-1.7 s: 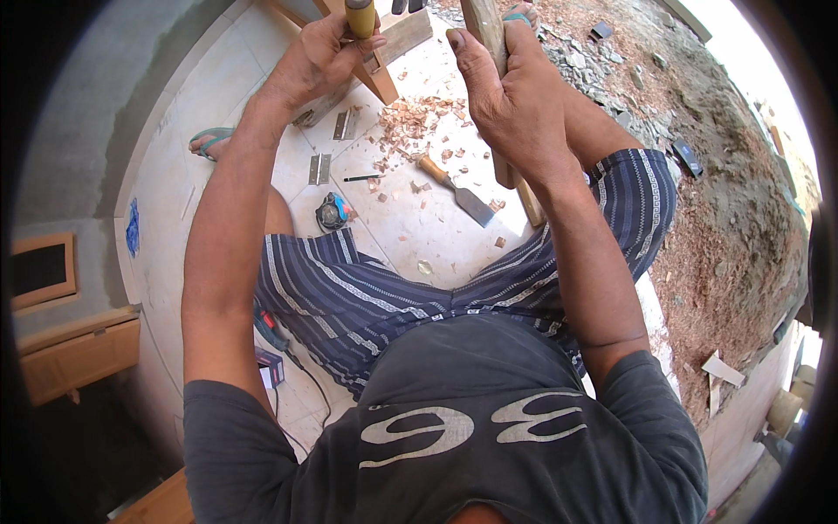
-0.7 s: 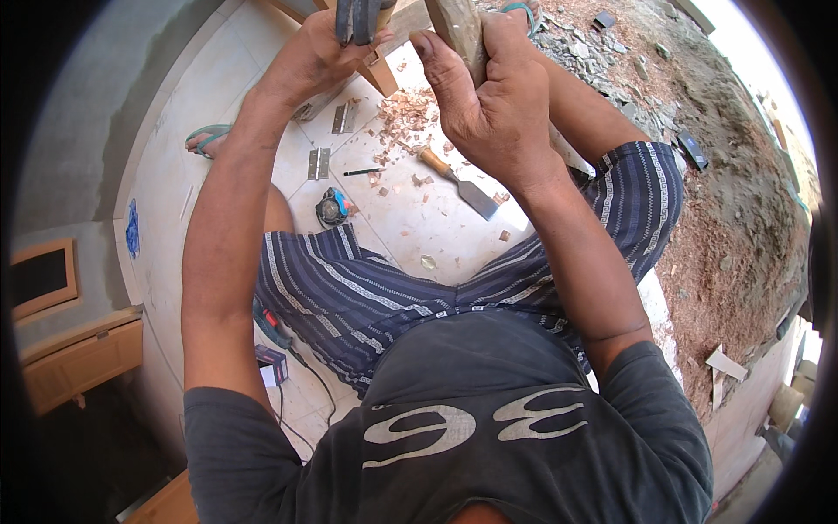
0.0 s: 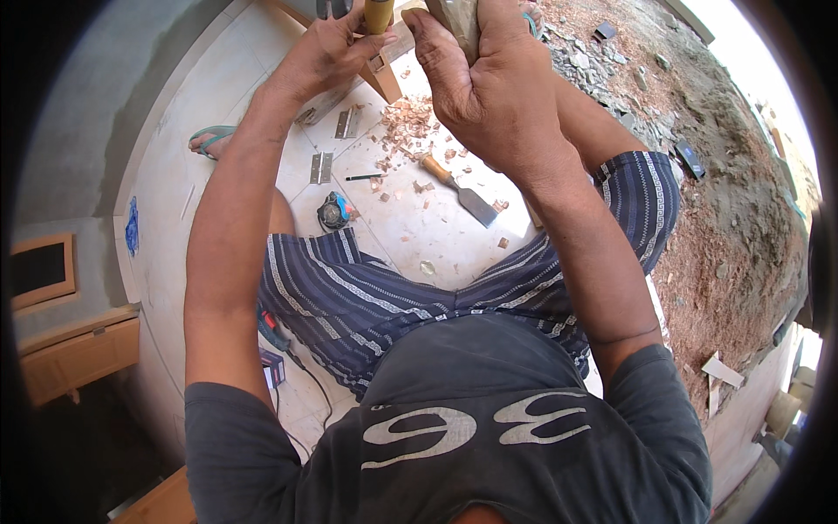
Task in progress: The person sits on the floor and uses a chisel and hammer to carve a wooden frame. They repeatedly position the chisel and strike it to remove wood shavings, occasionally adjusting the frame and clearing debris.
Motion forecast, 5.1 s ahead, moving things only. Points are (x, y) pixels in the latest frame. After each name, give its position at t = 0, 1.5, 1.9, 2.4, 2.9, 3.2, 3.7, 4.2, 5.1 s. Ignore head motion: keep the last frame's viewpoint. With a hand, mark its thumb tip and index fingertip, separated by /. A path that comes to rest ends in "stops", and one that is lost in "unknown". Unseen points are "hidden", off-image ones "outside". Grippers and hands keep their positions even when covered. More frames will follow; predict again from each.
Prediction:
yellow-handled chisel: (376, 24) (389, 32) (369, 25) (361, 14) (367, 9) (350, 10) (377, 8) (378, 14) (367, 13)
claw hammer with pale wooden handle: (456, 21) (521, 29) (490, 23) (434, 7) (427, 5) (506, 18) (522, 33) (459, 37) (421, 3)
left hand: (373, 38)/(381, 23) (397, 44)/(402, 24) (386, 35)/(384, 22) (365, 28)/(373, 12) (370, 25)/(373, 9) (369, 25)/(364, 11) (386, 27)/(385, 11) (385, 27)/(381, 15) (373, 23)/(369, 9)
right hand: (422, 29)/(454, 34) (464, 48)/(488, 38) (438, 36)/(466, 34) (416, 20)/(452, 25) (407, 29)/(443, 25) (468, 7)/(490, 13) (491, 33)/(513, 38) (434, 48)/(475, 40) (399, 20)/(435, 14)

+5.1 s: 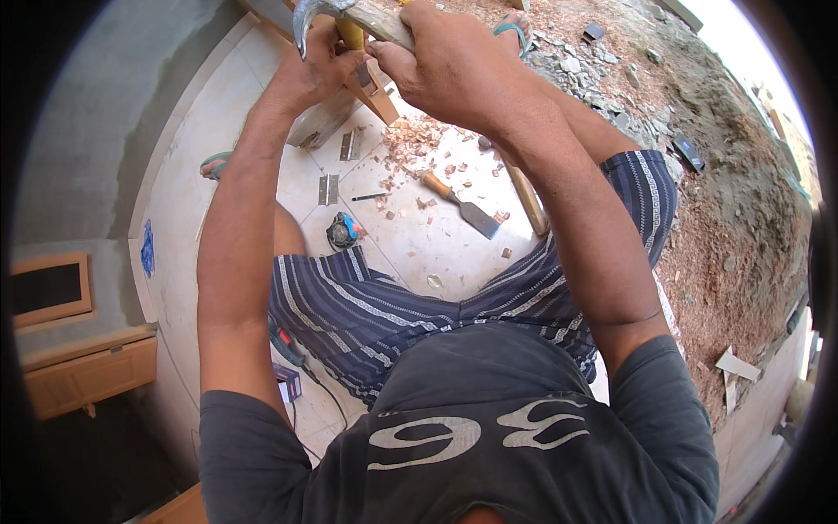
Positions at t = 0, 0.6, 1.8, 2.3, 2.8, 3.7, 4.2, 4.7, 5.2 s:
yellow-handled chisel: (354, 42) (398, 128) (405, 135) (402, 132) (398, 133) (394, 132) (405, 134) (407, 134) (326, 84)
claw hammer with pale wooden handle: (395, 33) (520, 169) (485, 228) (468, 220) (455, 215) (457, 215) (489, 211) (483, 213) (491, 206)
left hand: (360, 52)/(355, 37) (411, 129)/(420, 117) (422, 143)/(419, 148) (420, 143)/(419, 146) (416, 143)/(414, 145) (411, 140)/(407, 143) (425, 144)/(422, 145) (429, 146)/(423, 148) (363, 72)/(335, 88)
right hand: (376, 53)/(411, 41) (503, 142)/(506, 164) (475, 204)/(470, 213) (463, 196)/(452, 208) (450, 189)/(440, 202) (446, 196)/(438, 204) (483, 190)/(475, 195) (476, 191)/(473, 197) (482, 185)/(482, 193)

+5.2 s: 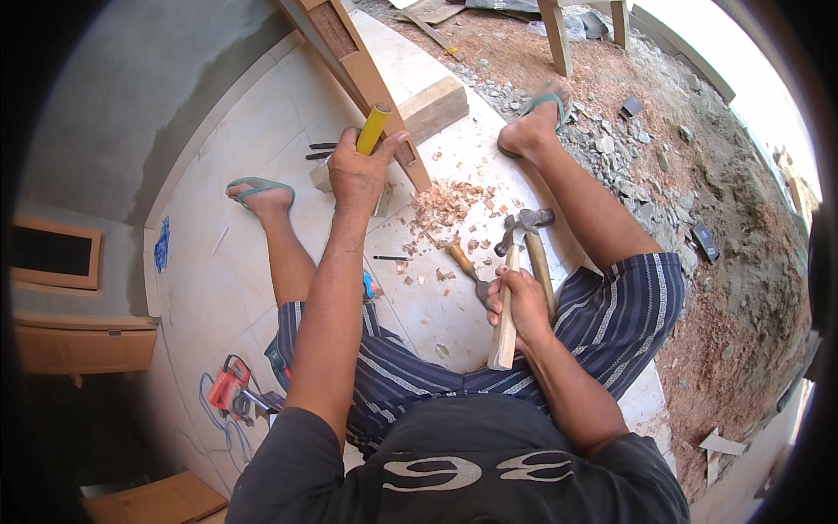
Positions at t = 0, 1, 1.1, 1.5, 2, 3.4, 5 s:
yellow-handled chisel: (365, 144) (395, 168) (398, 168) (397, 178) (386, 194) (469, 230) (454, 221)
claw hammer with pale wooden handle: (508, 291) (505, 292) (504, 293) (508, 298) (507, 294) (535, 281) (509, 304)
left hand: (404, 139)/(373, 149) (417, 162)/(404, 170) (418, 160)/(408, 173) (412, 159)/(418, 173) (403, 168)/(403, 167) (485, 255)/(500, 240) (492, 246)/(470, 241)
right hand: (503, 270)/(501, 276) (496, 276)/(496, 283) (495, 275)/(497, 283) (499, 277)/(500, 285) (498, 276)/(498, 281) (526, 260)/(526, 263) (481, 295)/(486, 299)

